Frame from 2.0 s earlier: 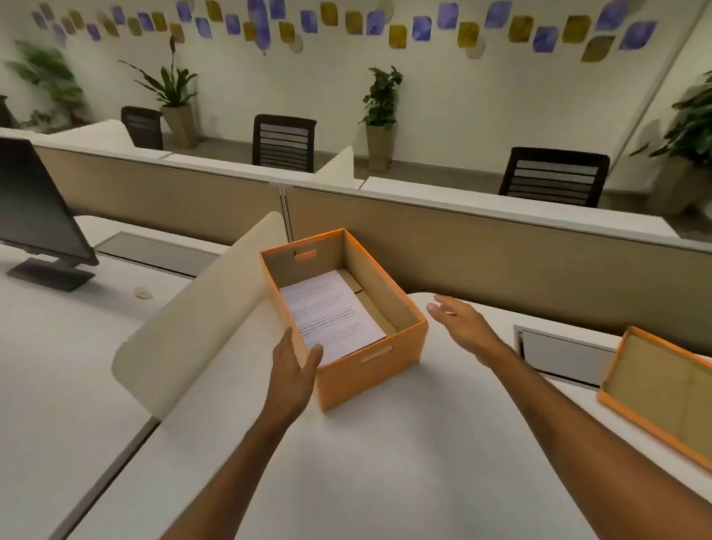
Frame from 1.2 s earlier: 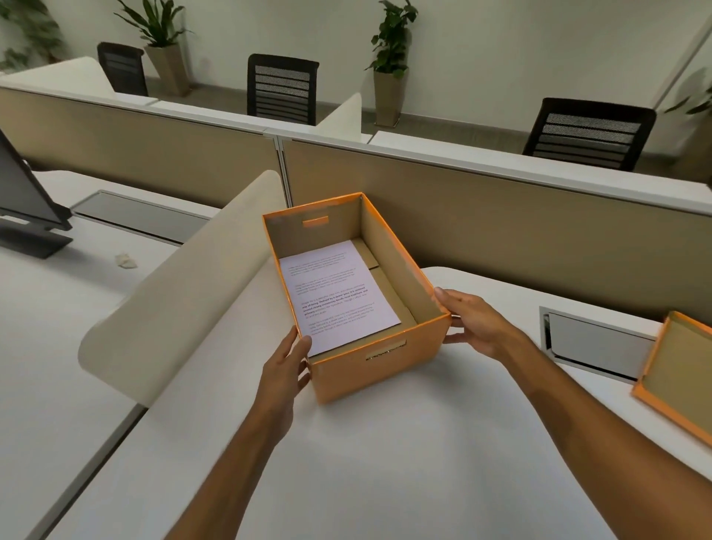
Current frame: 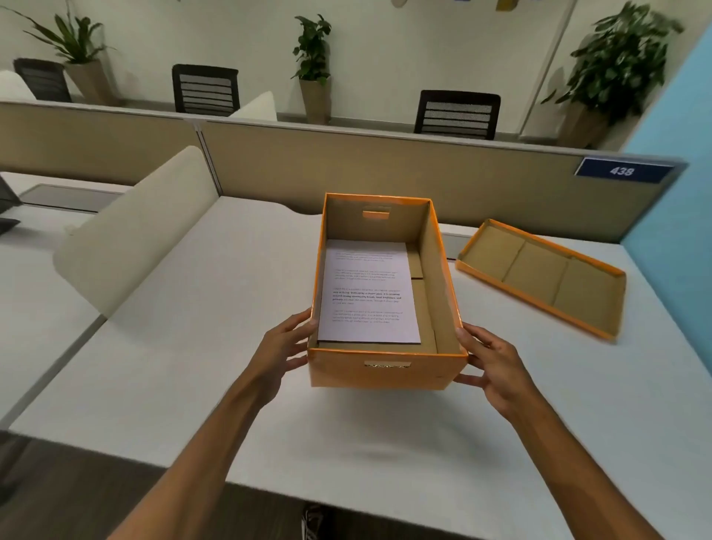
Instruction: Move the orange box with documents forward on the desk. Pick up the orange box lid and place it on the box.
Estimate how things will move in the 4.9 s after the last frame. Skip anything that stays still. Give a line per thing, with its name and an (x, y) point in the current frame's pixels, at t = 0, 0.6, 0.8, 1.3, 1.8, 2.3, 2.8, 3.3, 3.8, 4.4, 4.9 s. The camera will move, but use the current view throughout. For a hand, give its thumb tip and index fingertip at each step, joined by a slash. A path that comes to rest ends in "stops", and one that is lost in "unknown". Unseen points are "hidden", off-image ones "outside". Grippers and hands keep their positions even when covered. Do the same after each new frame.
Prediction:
orange box with documents: (383, 293) (402, 350) (400, 360) (383, 345) stops
orange box lid: (542, 276) (542, 276) (542, 276) (542, 276) (542, 276) (542, 276) (542, 276) (516, 280) (526, 265) (534, 184) (546, 204)
left hand: (318, 318)/(320, 309) (330, 381)/(331, 368) (326, 392)/(326, 376) (343, 379)/(322, 347) (485, 357)/(479, 331) (589, 317)/(573, 297) (567, 309)/(552, 313) (560, 298)/(554, 304) (583, 277)/(563, 272) (661, 233)/(622, 217) (547, 246)/(503, 234)
right hand: (458, 332)/(454, 323) (483, 411)/(477, 397) (480, 422)/(472, 411) (486, 418)/(486, 405) (564, 399)/(562, 387) (644, 354)/(637, 349) (636, 326)/(628, 321) (622, 311)/(620, 309) (644, 291)/(652, 284) (637, 266)/(644, 259) (673, 269)/(677, 252)

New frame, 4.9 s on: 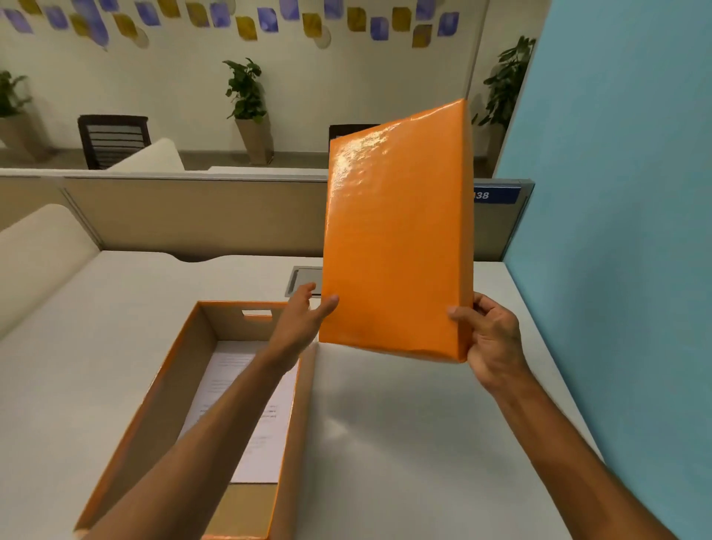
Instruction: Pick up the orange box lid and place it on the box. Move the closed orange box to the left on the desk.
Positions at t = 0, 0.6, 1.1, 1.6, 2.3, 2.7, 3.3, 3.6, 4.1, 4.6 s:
orange box with documents: (217, 429) (217, 429) (217, 429) (217, 429) (217, 429) (217, 429) (217, 429) (217, 429) (230, 430) (177, 406)
orange box lid: (395, 236) (267, 312) (217, 382) (228, 393) (236, 397) (246, 400) (245, 403) (238, 401) (226, 405) (172, 382)
left hand: (337, 292)/(314, 280) (136, 365)/(150, 350) (87, 429)/(101, 421) (106, 442)/(120, 431) (136, 392)/(140, 370) (174, 336)/(172, 322) (173, 342)/(170, 327) (145, 396)/(145, 382) (128, 427)/(141, 403) (51, 414)/(68, 389)
right hand: (449, 305)/(458, 287) (320, 401)/(341, 370) (258, 458)/(277, 432) (277, 467)/(292, 444) (265, 395)/(292, 363) (273, 340)/(295, 315) (274, 345)/(298, 318) (277, 392)/(304, 369) (255, 435)/(279, 399) (202, 404)/(229, 371)

